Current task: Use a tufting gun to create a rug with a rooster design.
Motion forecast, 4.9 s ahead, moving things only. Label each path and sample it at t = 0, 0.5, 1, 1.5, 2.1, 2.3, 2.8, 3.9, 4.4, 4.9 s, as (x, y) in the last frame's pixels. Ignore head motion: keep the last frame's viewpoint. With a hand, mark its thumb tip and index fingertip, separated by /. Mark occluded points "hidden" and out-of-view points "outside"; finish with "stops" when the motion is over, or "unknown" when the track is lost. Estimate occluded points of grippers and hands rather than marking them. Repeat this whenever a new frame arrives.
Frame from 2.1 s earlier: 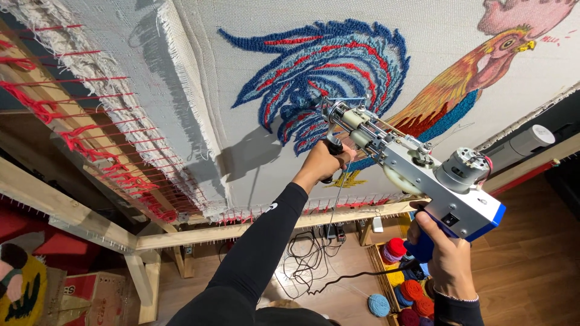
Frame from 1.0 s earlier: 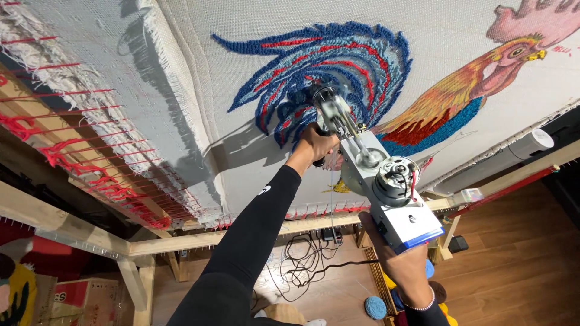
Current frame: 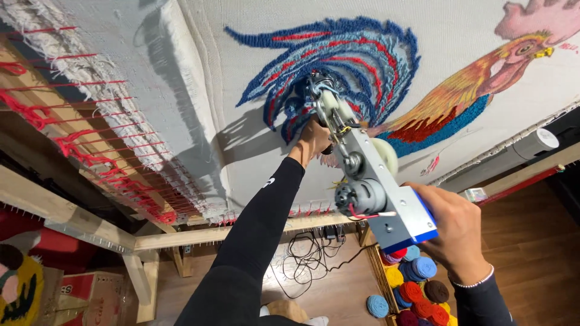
silver and blue tufting gun: (367, 172) (443, 185) (469, 187) (474, 188) (466, 189) (458, 188) (459, 190) (447, 190) (446, 191) (434, 184)
left hand: (336, 133)/(331, 121) (377, 151)/(366, 144) (396, 161)/(385, 155) (326, 102)/(316, 94) (324, 125)/(313, 130) (326, 107)/(317, 102) (328, 105)/(320, 98) (373, 172)/(369, 152) (367, 165)/(365, 168) (361, 158)/(359, 162)
right hand: (403, 217)/(408, 188) (437, 237)/(444, 227) (466, 244)/(460, 221) (476, 247)/(458, 227) (470, 245)/(450, 224) (464, 243)/(448, 225) (462, 244)/(452, 227) (450, 242)/(435, 225) (452, 241)/(434, 226) (440, 232)/(426, 218)

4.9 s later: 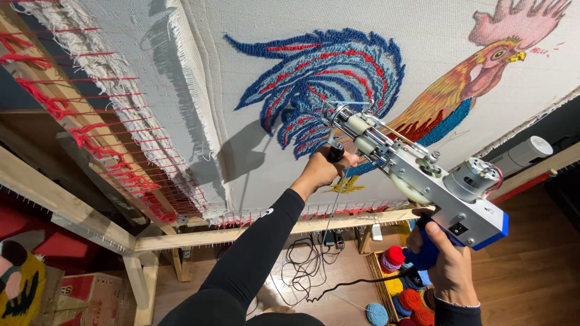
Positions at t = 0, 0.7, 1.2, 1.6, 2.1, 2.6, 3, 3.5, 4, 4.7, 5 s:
silver and blue tufting gun: (424, 181) (419, 177) (414, 174) (383, 157) (368, 159) (422, 181) (443, 183) (451, 183) (446, 185) (439, 186) (431, 187)
left hand: (356, 157)/(354, 162) (350, 164)/(343, 164) (354, 156)/(347, 159) (345, 134)/(340, 141) (341, 140)/(340, 142) (360, 151)/(356, 154) (374, 162)/(373, 158) (328, 102)/(317, 101) (325, 114)/(311, 113) (342, 153)/(334, 145) (359, 162)/(363, 155)
right hand: (430, 225)/(417, 214) (424, 218)/(411, 208) (417, 214)/(413, 210) (378, 204)/(382, 197) (387, 210)/(392, 187) (429, 234)/(435, 220) (449, 238)/(445, 224) (455, 238)/(442, 223) (451, 235)/(444, 220) (444, 236)/(433, 224) (441, 233)/(425, 221)

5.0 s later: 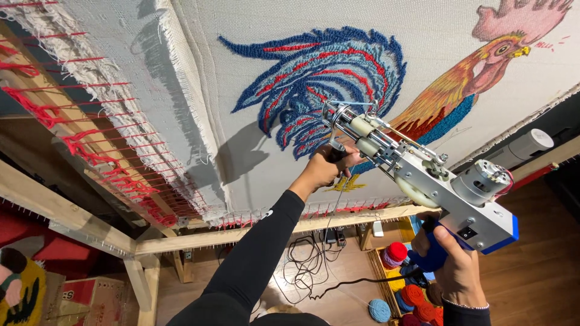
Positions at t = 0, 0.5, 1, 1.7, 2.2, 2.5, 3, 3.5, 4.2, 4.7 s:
silver and blue tufting gun: (428, 183) (423, 181) (426, 181) (419, 192) (404, 200) (399, 201) (399, 201) (404, 203) (411, 199) (416, 179)
left hand: (355, 160)/(359, 152) (350, 166)/(348, 168) (345, 164)/(341, 161) (350, 164)/(348, 164) (358, 183)/(359, 182) (357, 185)/(355, 184) (360, 184)/(355, 182) (358, 183)/(356, 182) (353, 181)/(352, 178) (342, 161)/(340, 163)
right hand: (439, 229)/(422, 217) (435, 225)/(419, 216) (434, 226)/(426, 220) (501, 218)/(496, 180) (348, 144)/(350, 138) (349, 151)/(353, 145) (351, 150)/(357, 147) (348, 141)/(354, 134) (408, 145)/(420, 118) (457, 226)/(433, 203)

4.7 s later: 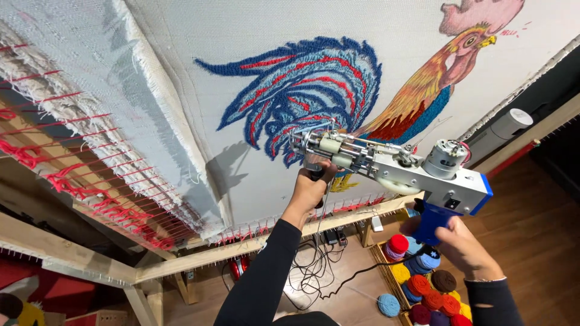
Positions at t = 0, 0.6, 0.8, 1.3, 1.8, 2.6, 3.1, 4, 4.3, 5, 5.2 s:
silver and blue tufting gun: (408, 177) (407, 177) (407, 177) (426, 184) (429, 186) (411, 175) (409, 174) (353, 168) (350, 165) (348, 167) (364, 172)
left hand: (334, 167)/(333, 168) (340, 157)/(337, 158) (341, 155)/(339, 159) (337, 160)/(328, 135) (330, 135)/(298, 104) (349, 165)/(342, 155) (346, 161)/(336, 156) (330, 146)/(326, 141) (322, 138)/(318, 139) (323, 132)/(321, 122) (329, 141)/(330, 143)
right hand: (454, 219)/(428, 197) (413, 227)/(408, 212) (410, 225)/(406, 211) (430, 234)/(425, 216) (437, 238)/(426, 218) (419, 228)/(410, 208) (417, 224)/(408, 204) (385, 218)/(387, 187) (384, 212)/(387, 181) (387, 203)/(386, 177) (399, 219)/(400, 189)

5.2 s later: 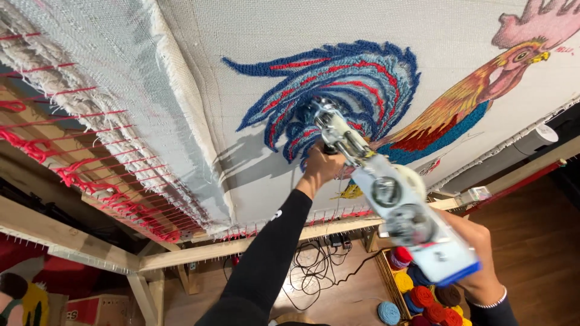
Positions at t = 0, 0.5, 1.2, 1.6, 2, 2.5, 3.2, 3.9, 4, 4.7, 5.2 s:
silver and blue tufting gun: (385, 188) (469, 200) (400, 204) (330, 191) (306, 199) (306, 202) (323, 198) (396, 223) (404, 224) (422, 229) (415, 225)
left hand: (348, 149)/(349, 151) (384, 169)/(374, 174) (325, 184)/(323, 189) (277, 193)/(273, 202) (255, 201)/(254, 212) (257, 203)/(256, 214) (269, 195)/(265, 203) (326, 194)/(324, 196) (333, 193)/(330, 194) (351, 196)/(346, 196) (345, 197)/(340, 196)
right hand: (422, 245)/(426, 214) (465, 267)/(454, 255) (434, 260)/(416, 233) (380, 168)/(366, 146) (316, 149)/(321, 112) (320, 145)/(326, 108) (414, 204)/(374, 200) (413, 267)/(406, 258) (419, 270)/(412, 255) (437, 277)/(417, 266) (431, 275)/(413, 266)

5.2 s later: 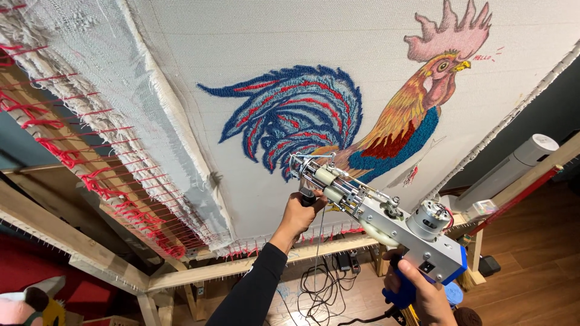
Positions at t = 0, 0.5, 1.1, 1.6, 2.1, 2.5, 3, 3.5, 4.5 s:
silver and blue tufting gun: (388, 220) (386, 220) (387, 220) (386, 220) (386, 219) (387, 219) (390, 221) (395, 222) (403, 224)
left hand: (325, 199)/(323, 199) (326, 199)/(323, 198) (324, 198)/(322, 199) (323, 198)/(322, 197) (323, 199)/(322, 198) (325, 200)/(325, 200) (326, 201)/(325, 201) (331, 202)/(329, 202) (338, 206)/(336, 209)
right hand: (400, 263)/(388, 259) (400, 261)/(387, 258) (399, 259)/(387, 257) (399, 259)/(386, 257) (400, 260)/(386, 258) (400, 259)/(387, 257) (402, 260)/(388, 258) (410, 260)/(395, 257) (418, 266)/(404, 258)

